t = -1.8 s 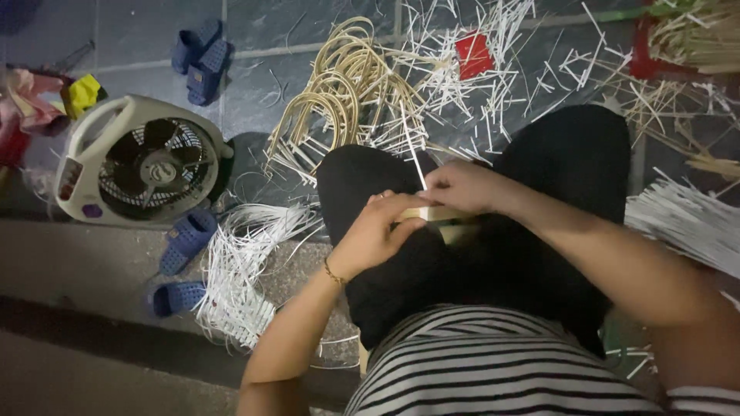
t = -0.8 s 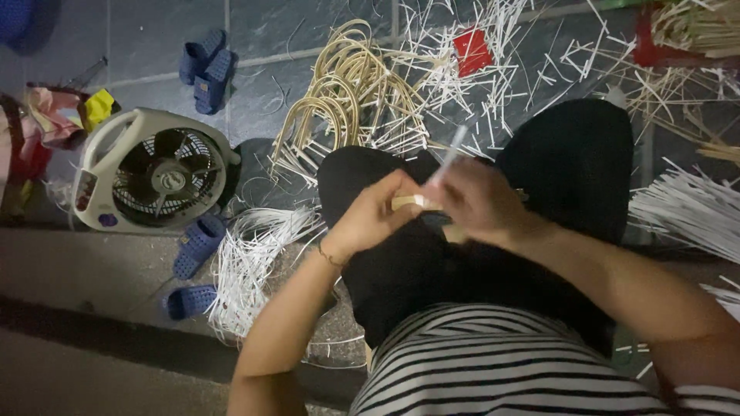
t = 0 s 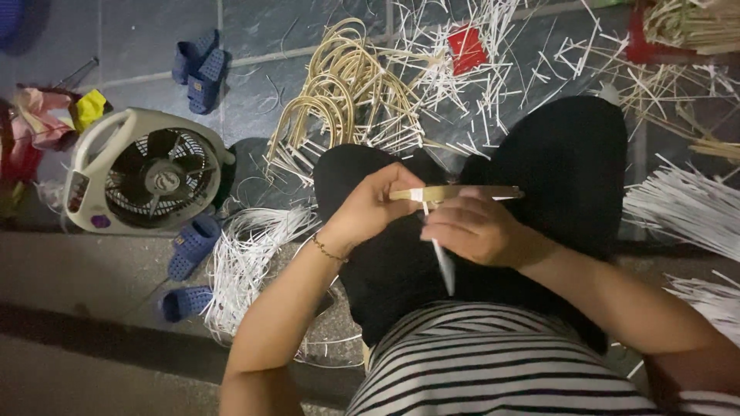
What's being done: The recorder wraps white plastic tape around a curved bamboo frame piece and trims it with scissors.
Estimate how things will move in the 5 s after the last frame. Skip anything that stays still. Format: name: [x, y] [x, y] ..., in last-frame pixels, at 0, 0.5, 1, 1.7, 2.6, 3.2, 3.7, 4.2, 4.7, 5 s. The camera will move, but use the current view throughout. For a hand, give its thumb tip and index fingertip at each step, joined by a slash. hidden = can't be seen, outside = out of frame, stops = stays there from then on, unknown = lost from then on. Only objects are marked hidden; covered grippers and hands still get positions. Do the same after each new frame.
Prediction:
curved bamboo frame with white crossbars: [451, 193] [439, 195] [433, 178] [433, 139] [452, 140] [419, 129] [426, 132] [429, 134] [422, 128] [404, 120]
white plastic tape strip: [438, 246] [411, 166] [422, 169] hidden hidden [437, 179] [443, 166] [445, 168] [446, 175] [441, 169]
left hand: [418, 205]/[420, 191] [408, 207]/[419, 181] [388, 170]/[397, 159] [418, 181]/[431, 180] [422, 180]/[434, 175] [422, 178]/[436, 187] [423, 180]/[436, 182] [425, 180]/[437, 183] [427, 179]/[440, 185] [424, 170]/[440, 166]
right hand: [431, 241]/[424, 234] [409, 173]/[422, 177] [451, 167]/[443, 155] [439, 162]/[443, 156] [435, 178]/[441, 167] [441, 170]/[448, 163] [440, 172]/[450, 158] [447, 173]/[453, 162] [445, 184]/[448, 174] [443, 197]/[447, 185]

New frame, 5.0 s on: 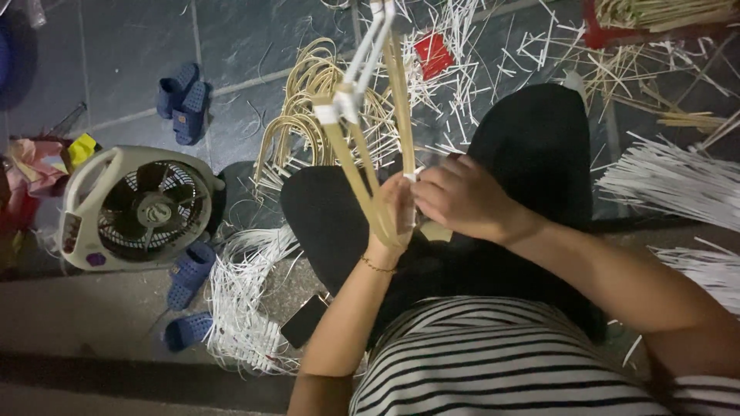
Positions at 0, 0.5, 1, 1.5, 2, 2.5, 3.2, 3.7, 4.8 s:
curved bamboo frame with white crossbars: [376, 133] [358, 134] [369, 140] [365, 146] [333, 156] [364, 151] [370, 174] [364, 175] [387, 210]
white plastic tape strip: [413, 177] [422, 184] [430, 187] [459, 210] [466, 182] [490, 174] hidden hidden hidden
green-handled scissors: hidden hidden hidden [591, 269] [601, 281] [536, 242] [581, 306] [581, 306] hidden
white plastic tape strip: hidden hidden hidden hidden hidden hidden hidden [636, 339] [484, 153]
left hand: [400, 179]/[417, 174] [418, 180]/[428, 176] [424, 180]/[436, 178] [448, 172]/[456, 175] [438, 158]/[438, 160] [453, 154]/[450, 156] [353, 200]/[344, 203] [332, 177]/[332, 158] [357, 201]/[357, 219]
right hand: [418, 204]/[421, 192] [441, 217]/[428, 200] [447, 208]/[438, 210] [603, 259]/[584, 242] [588, 282]/[589, 259] [529, 260]/[542, 237] [672, 290]/[659, 293] [657, 327]/[660, 334] [474, 164]/[466, 161]

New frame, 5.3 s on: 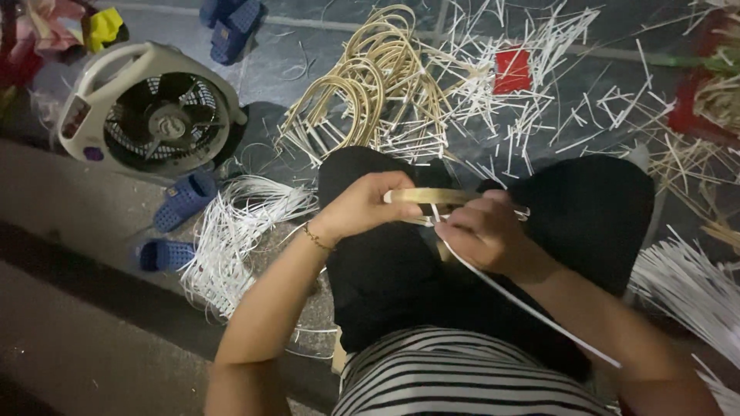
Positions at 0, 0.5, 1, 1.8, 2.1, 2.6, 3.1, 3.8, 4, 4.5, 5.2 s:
curved bamboo frame with white crossbars: [428, 201] [425, 203] [435, 203] [444, 204] [449, 202] [448, 198] [449, 197] [444, 212] [447, 212] [459, 209] [447, 218]
white plastic tape strip: [509, 296] [492, 290] [460, 282] [425, 206] [427, 232] [422, 231] [429, 243] [437, 124] [434, 148] [437, 276] [443, 140]
left hand: [416, 206]/[411, 206] [417, 210]/[420, 194] [417, 207]/[423, 191] [419, 194]/[420, 197] [418, 195]/[415, 200] [413, 190]/[410, 202] [419, 190]/[421, 200] [426, 227]/[426, 201] [424, 224]/[429, 203] [430, 222]/[434, 208] [432, 232]/[435, 209]
right hand: [440, 234]/[440, 232] [431, 218]/[432, 222] [434, 230]/[427, 225] [453, 191]/[452, 197] [452, 195]/[451, 204] [445, 186]/[446, 192] [431, 240]/[419, 234] [424, 172]/[433, 186] [430, 191]/[443, 203] [438, 255]/[432, 253] [436, 182]/[445, 197]

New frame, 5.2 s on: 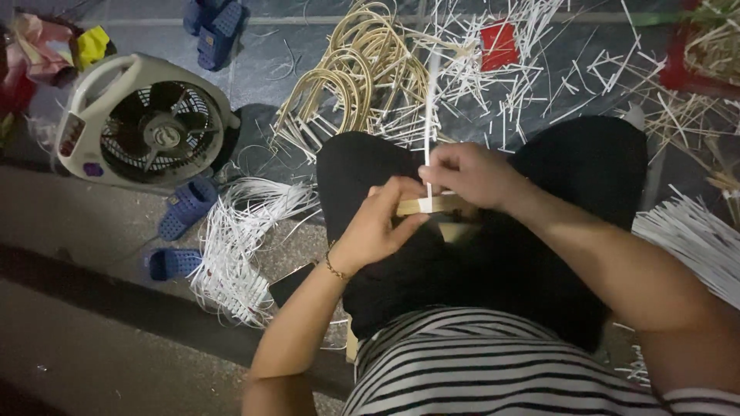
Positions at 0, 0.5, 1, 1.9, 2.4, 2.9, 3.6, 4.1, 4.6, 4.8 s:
curved bamboo frame with white crossbars: [439, 205] [450, 190] [440, 198] [455, 125] [479, 138] [482, 141] [487, 137] [367, 127] [439, 139] [436, 138]
white plastic tape strip: [429, 127] [448, 249] [432, 144] [464, 175] [447, 182] [445, 183] [459, 168] [469, 156] stops
left hand: [425, 220]/[426, 196] [424, 204]/[428, 191] [426, 212]/[430, 186] [414, 165]/[432, 166] [430, 179]/[450, 179] [434, 180]/[452, 182] [438, 178]/[456, 184] [434, 175]/[448, 182] [442, 180]/[455, 180] [441, 174]/[457, 182]
right hand: [425, 170]/[436, 184] [438, 227]/[431, 221] [426, 165]/[438, 175] [492, 178]/[486, 174] [461, 165]/[474, 149] [455, 171]/[463, 168] [454, 188]/[461, 175] [479, 179]/[476, 172] [463, 176]/[471, 172] [467, 172]/[475, 172]

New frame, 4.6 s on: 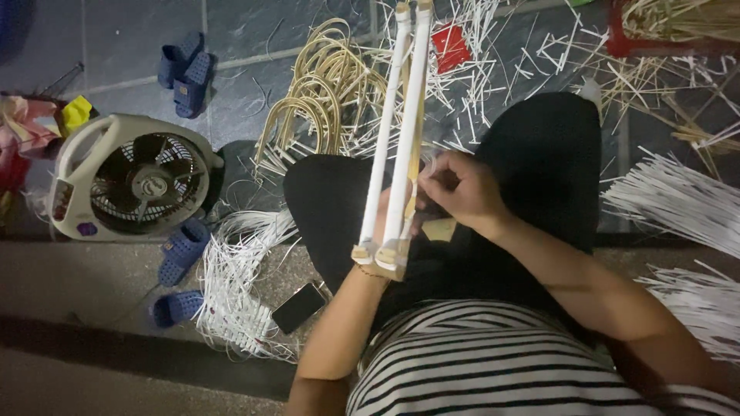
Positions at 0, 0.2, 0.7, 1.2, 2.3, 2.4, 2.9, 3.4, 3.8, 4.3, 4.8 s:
curved bamboo frame with white crossbars: [397, 150] [394, 150] [404, 150] [394, 143] [421, 137] [398, 136] [405, 137] [382, 126] [405, 126] [395, 132] [394, 125]
green-handled scissors: hidden hidden hidden hidden hidden hidden hidden [603, 297] [614, 297] [563, 260] [571, 270]
white plastic tape strip: [428, 165] [430, 164] [432, 160] [424, 172] hidden hidden [436, 211] [458, 237] [523, 239] [524, 255] [522, 238]
left hand: [406, 188]/[420, 186] [404, 183]/[423, 187] [408, 182]/[423, 186] [396, 186]/[416, 188] [398, 183]/[409, 179] [399, 179]/[410, 187] [418, 178]/[436, 183] [466, 178]/[472, 176] [492, 177]/[498, 174] [505, 181]/[511, 179] [500, 174]/[506, 172]
right hand: [424, 181]/[430, 176] [427, 177]/[434, 176] [426, 176]/[427, 174] [427, 181]/[433, 185] [414, 207]/[413, 187] [417, 206]/[413, 190] [459, 232]/[452, 243] [627, 316]/[630, 306] [597, 311]/[615, 297] [551, 289]/[583, 245] [555, 296]/[581, 253]

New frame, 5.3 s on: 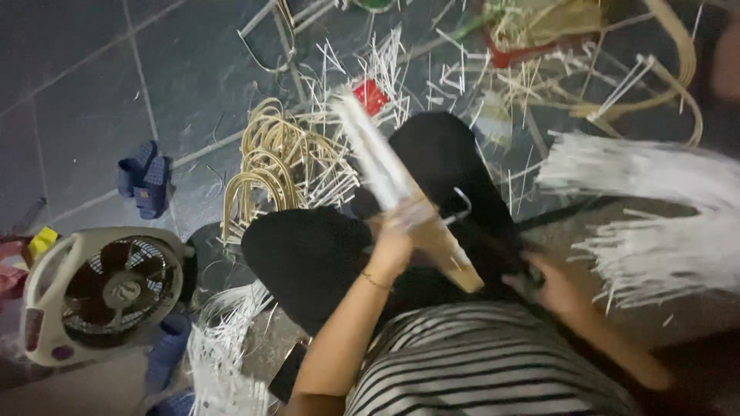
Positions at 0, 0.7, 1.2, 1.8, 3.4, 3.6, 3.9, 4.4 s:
curved bamboo frame with white crossbars: [399, 196] [426, 137] [368, 159] hidden hidden hidden hidden hidden
curved bamboo frame with thin white crossbars: hidden hidden hidden hidden [294, 186] [295, 185] [223, 166] [365, 219]
left hand: [431, 216]/[434, 210] [391, 199]/[384, 175] [363, 225]/[353, 210] [234, 248]/[238, 245] [280, 202]/[276, 201] [276, 197]/[278, 205] [202, 200]/[214, 203] [322, 249]/[299, 226]
right hand: [502, 282]/[518, 259] [562, 292]/[575, 271] [416, 157]/[412, 144] [467, 193]/[475, 198] [575, 181]/[598, 191] [508, 193]/[531, 207] [461, 194]/[466, 201] [428, 233]/[423, 193]

